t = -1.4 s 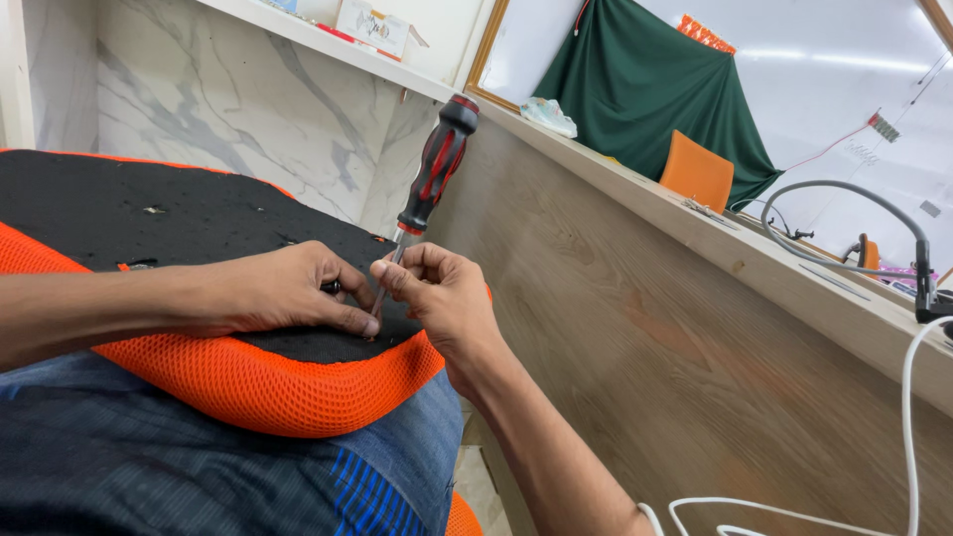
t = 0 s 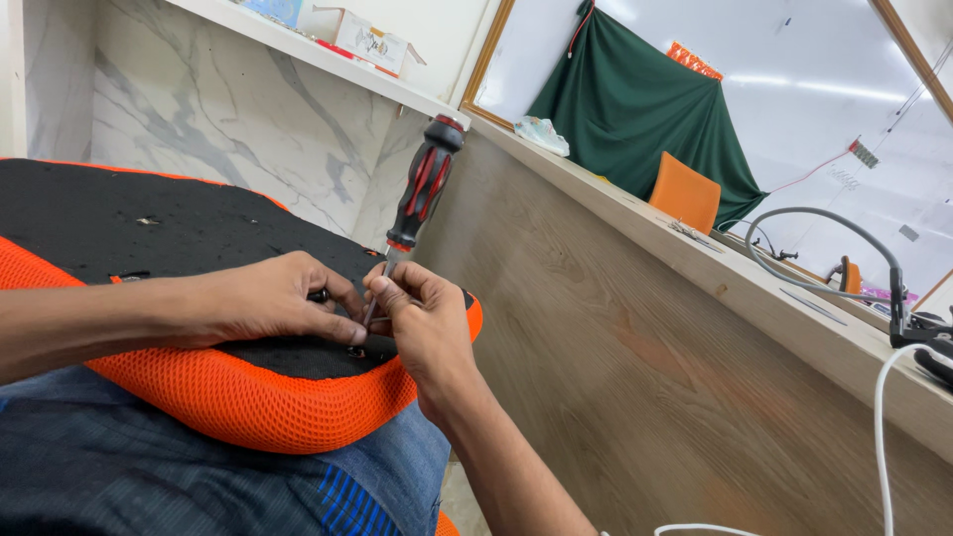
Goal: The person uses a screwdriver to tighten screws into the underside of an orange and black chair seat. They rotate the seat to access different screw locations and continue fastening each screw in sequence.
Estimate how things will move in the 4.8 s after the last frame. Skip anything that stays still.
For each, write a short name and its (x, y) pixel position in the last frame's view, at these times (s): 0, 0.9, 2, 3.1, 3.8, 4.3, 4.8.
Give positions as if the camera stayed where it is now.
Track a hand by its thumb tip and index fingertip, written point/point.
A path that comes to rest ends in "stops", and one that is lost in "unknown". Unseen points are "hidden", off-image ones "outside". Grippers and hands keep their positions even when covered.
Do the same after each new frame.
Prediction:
red and black screwdriver: (411, 214) (383, 247) (475, 260) (356, 211) (346, 210) (359, 208) (346, 203)
orange and black chair seat: (197, 265) (226, 290) (252, 300) (269, 314) (266, 322) (265, 310) (269, 307)
small black screws: (319, 296) hidden hidden hidden (260, 278) (269, 291) (274, 285)
left hand: (364, 337)/(359, 339) (59, 191)/(54, 198) (46, 217)/(40, 239) (316, 286)/(303, 310) (295, 313)/(311, 312) (313, 333)/(320, 332) (319, 331)/(320, 332)
right hand: (379, 274)/(367, 286) (401, 284)/(385, 307) (478, 296)/(470, 301) (329, 262)/(320, 260) (317, 260)/(310, 269) (325, 257)/(333, 265) (323, 263)/(310, 268)

